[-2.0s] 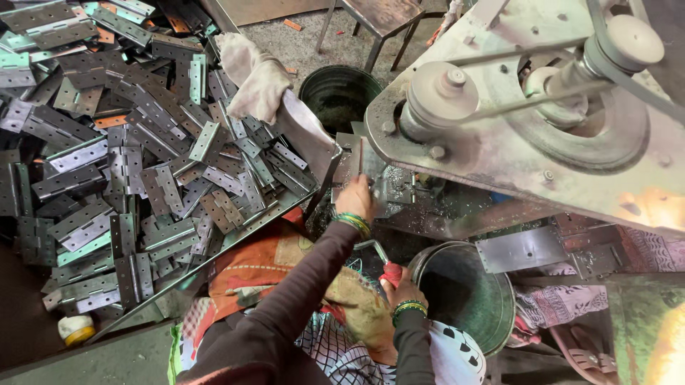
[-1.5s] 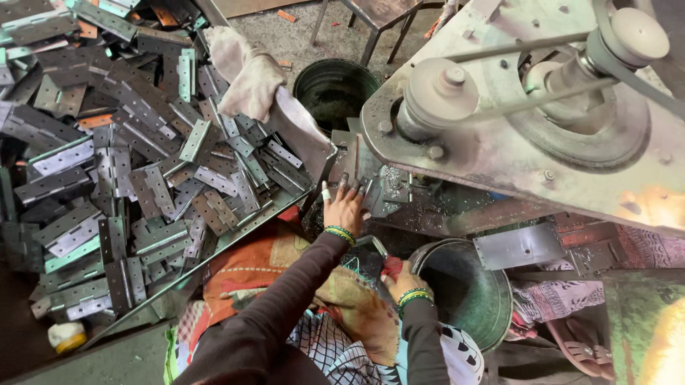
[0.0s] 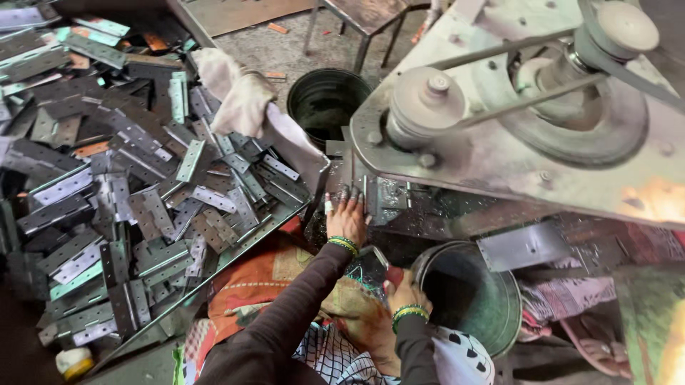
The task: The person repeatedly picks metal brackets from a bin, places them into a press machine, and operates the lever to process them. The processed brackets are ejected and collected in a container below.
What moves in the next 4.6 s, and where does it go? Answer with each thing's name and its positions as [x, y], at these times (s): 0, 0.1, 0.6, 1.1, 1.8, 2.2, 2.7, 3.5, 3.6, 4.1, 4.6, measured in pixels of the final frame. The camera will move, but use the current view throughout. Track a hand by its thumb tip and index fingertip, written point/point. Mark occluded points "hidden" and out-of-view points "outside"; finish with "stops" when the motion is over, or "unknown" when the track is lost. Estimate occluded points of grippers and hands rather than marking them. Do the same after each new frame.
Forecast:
steel hinge bracket: [359, 197] [357, 194] [360, 186] [357, 183] [356, 179] [355, 180] [354, 170] hidden hidden hidden hidden
steel hinge bracket: hidden hidden hidden hidden hidden hidden hidden hidden hidden [279, 178] [278, 194]
left hand: [369, 215]/[360, 193] [367, 213]/[359, 192] [370, 208]/[363, 187] [362, 212]/[361, 196] [366, 209]/[360, 192] [367, 205]/[362, 184] [364, 194]/[360, 174] [336, 231]/[341, 213] [310, 220]/[312, 205] [292, 187]/[293, 178] [286, 199]/[278, 191]
right hand: [386, 285]/[405, 274] [379, 287]/[399, 274] [389, 284]/[409, 277] [390, 283]/[410, 275] [393, 282]/[411, 272] [380, 287]/[400, 272] [378, 288]/[391, 271] [383, 288]/[401, 272] stops

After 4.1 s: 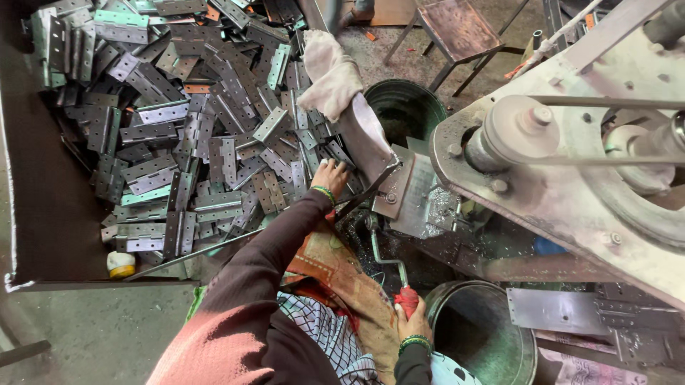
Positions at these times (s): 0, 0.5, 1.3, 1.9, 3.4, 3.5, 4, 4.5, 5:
crank lever with red grip: [406, 294] [406, 294] [405, 295] [407, 294] [416, 290] [419, 286] [414, 294] stops
steel hinge bracket: [335, 166] [332, 179] [400, 219] [402, 201] [407, 192] [409, 186] [409, 182] [410, 174] [399, 217]
left hand: [344, 177]/[347, 169] [337, 186]/[332, 176] [401, 244]/[408, 217] [410, 227]/[408, 205] [412, 215]/[411, 196] [411, 209]/[412, 192] [409, 201]/[417, 182] [421, 198]/[420, 174] [396, 240]/[408, 229]
right hand: [397, 304]/[419, 295] [396, 304]/[419, 295] [396, 306]/[416, 297] [396, 301]/[419, 298] [406, 300]/[426, 296] [411, 298]/[433, 295] [404, 305]/[426, 302] stops

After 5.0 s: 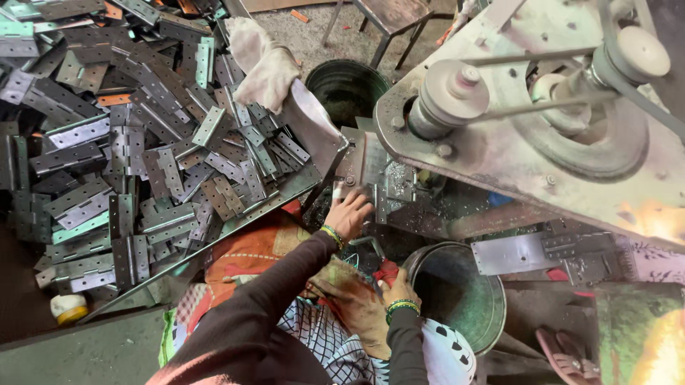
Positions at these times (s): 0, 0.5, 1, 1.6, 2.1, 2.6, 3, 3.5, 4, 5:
crank lever with red grip: [386, 267] [386, 267] [395, 254] [393, 263] [387, 269] [381, 272] [381, 272] [389, 268] [383, 271] [372, 268]
steel hinge bracket: [362, 198] [373, 194] [364, 185] [364, 182] [365, 174] [364, 164] [368, 156] [360, 159] hidden hidden
left hand: [363, 220]/[372, 208] [389, 209]/[380, 192] [378, 202]/[371, 174] [372, 200]/[369, 180] [372, 192]/[370, 172] [370, 188]/[372, 165] [369, 171]/[373, 156] [371, 183]/[377, 161] [301, 195]/[298, 172] [259, 197]/[244, 176]
right hand: [380, 282]/[401, 270] [381, 281]/[402, 269] [392, 268]/[413, 261] [391, 276]/[410, 265] [382, 280]/[402, 266] [374, 280]/[394, 265] [380, 285]/[397, 267] [383, 283]/[403, 270] [375, 281]/[395, 269] [366, 283]/[386, 271]

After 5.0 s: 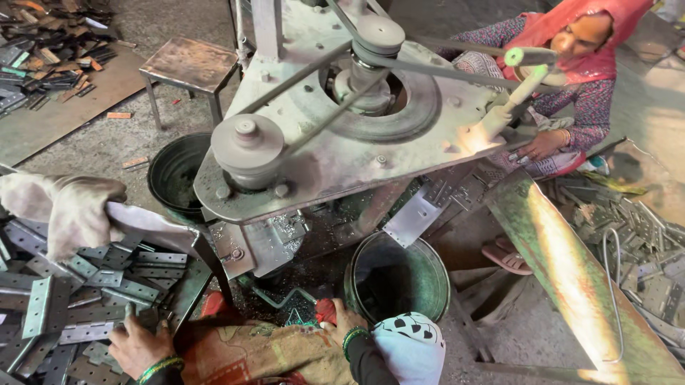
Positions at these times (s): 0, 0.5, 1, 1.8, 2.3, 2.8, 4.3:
crank lever with red grip: [320, 307] [320, 307] [315, 305] [316, 306] [324, 307] [328, 304] [324, 290]
steel hinge bracket: [144, 319] [115, 317] hidden hidden [244, 268] [261, 250] [257, 241]
left hand: [164, 324]/[131, 316] [135, 329]/[114, 329] [133, 228]/[112, 223] [133, 242]/[110, 238] [246, 268]/[236, 265] [284, 261]/[261, 243] [275, 247]/[261, 230]
right hand: [323, 324]/[334, 300] [322, 325]/[334, 301] [318, 324]/[330, 301] [318, 324]/[330, 302] [326, 322]/[338, 297] [327, 320]/[340, 294] [326, 305]/[337, 285]

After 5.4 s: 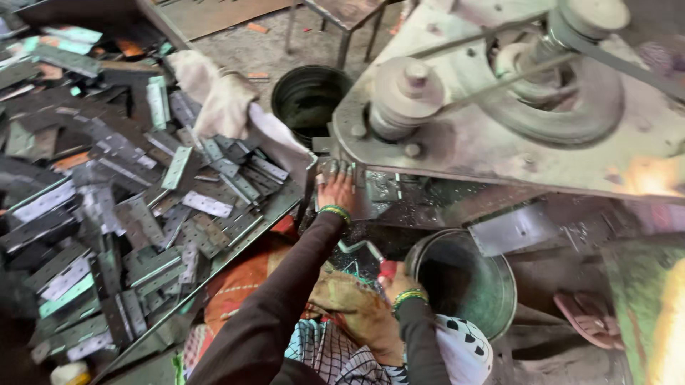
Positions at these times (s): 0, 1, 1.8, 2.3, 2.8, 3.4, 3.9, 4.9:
steel hinge bracket: [344, 174] [341, 166] [343, 208] [355, 202] [347, 190] [348, 193] [348, 191] [346, 187]
left hand: [348, 186]/[348, 167] [351, 179]/[348, 166] [343, 223]/[347, 205] [362, 217]/[357, 200] [352, 210]/[347, 185] [357, 218]/[350, 195] [357, 216]/[350, 190] [358, 203]/[349, 184]

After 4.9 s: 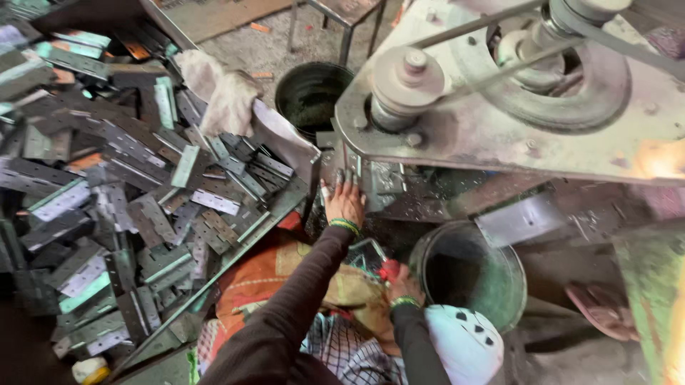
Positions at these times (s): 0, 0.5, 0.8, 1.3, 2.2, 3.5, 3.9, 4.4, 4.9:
brownish steel hinge bracket: [212, 232] [212, 232] [212, 232] [212, 232] [212, 232] [225, 235] [312, 205] [348, 192] [352, 185]
left hand: [363, 197]/[354, 178] [360, 184]/[354, 166] [357, 193]/[354, 174] [362, 187]/[355, 167] [267, 222]/[256, 202] [238, 240]/[228, 230] [318, 214]/[319, 200] [362, 206]/[358, 184] [368, 202]/[359, 182]

